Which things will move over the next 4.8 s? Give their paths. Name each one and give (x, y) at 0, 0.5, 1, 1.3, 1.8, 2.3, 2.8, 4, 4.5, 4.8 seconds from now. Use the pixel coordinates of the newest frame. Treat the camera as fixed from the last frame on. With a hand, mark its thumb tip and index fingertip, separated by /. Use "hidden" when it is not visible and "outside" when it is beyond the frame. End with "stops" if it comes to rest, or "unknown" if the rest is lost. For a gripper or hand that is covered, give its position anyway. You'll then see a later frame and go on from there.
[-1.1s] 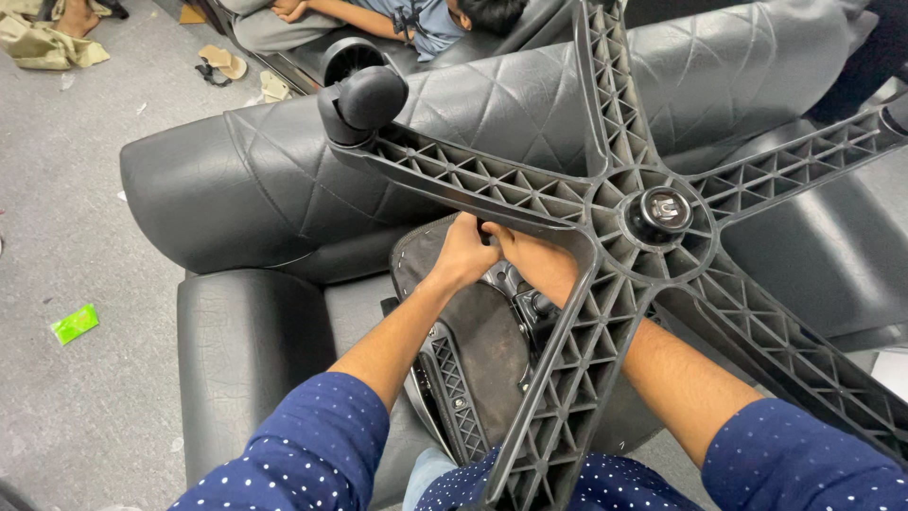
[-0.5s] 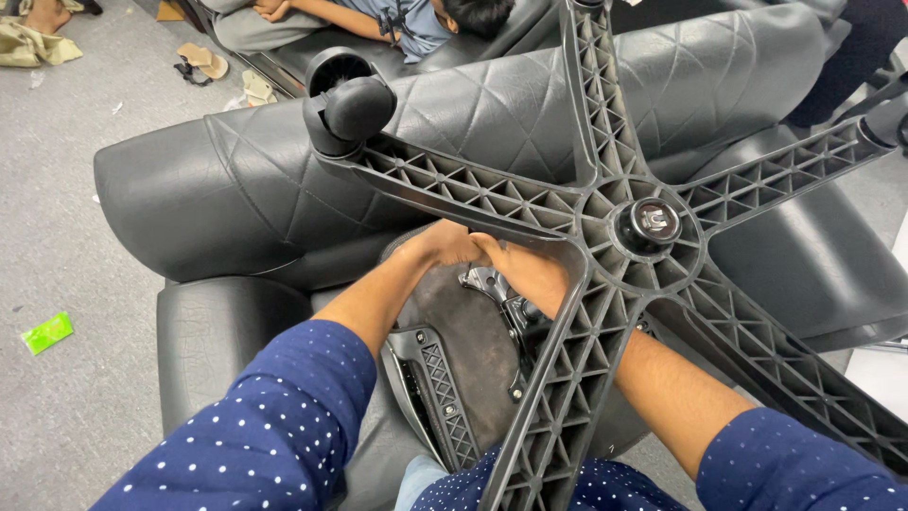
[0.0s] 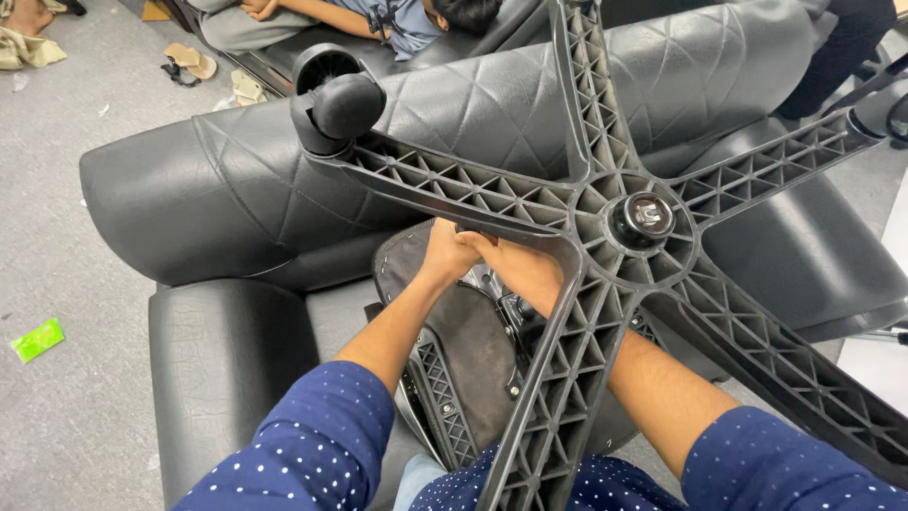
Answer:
right hand: (470, 240)/(462, 238) (473, 246)/(487, 239) (474, 230)/(475, 217) (470, 235)/(480, 231) (462, 241)/(476, 234) (458, 248)/(468, 240) (463, 238)/(471, 226) (459, 243)/(481, 240) stops

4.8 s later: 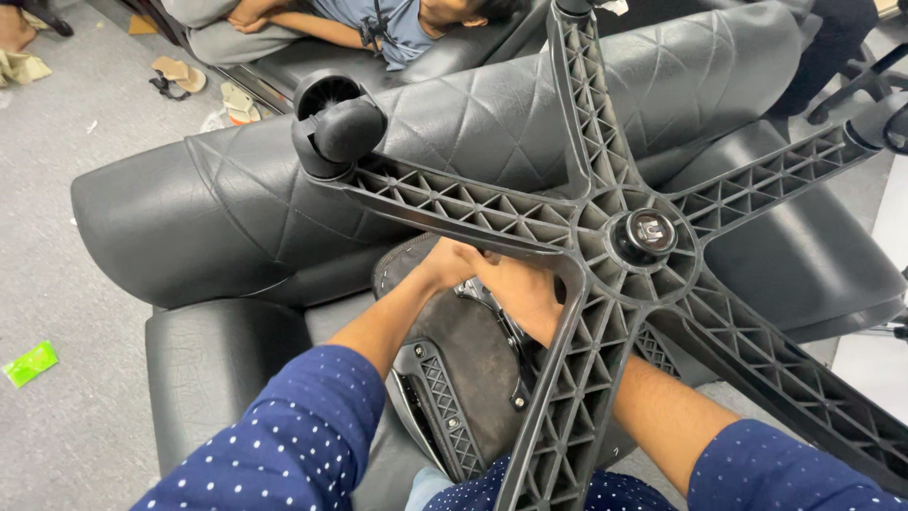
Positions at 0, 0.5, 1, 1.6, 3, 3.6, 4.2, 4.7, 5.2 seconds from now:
black-handled screwdriver: (487, 255) (447, 309) (437, 383) (382, 481) outside outside outside outside outside
left hand: (494, 260)/(495, 250) (472, 308)/(470, 296) (455, 384)/(461, 356) (376, 472)/(375, 460) outside (902, 419)/(849, 389) outside outside outside
right hand: (466, 255)/(488, 248) (446, 335)/(445, 298) (445, 421)/(446, 388) outside outside outside outside outside outside

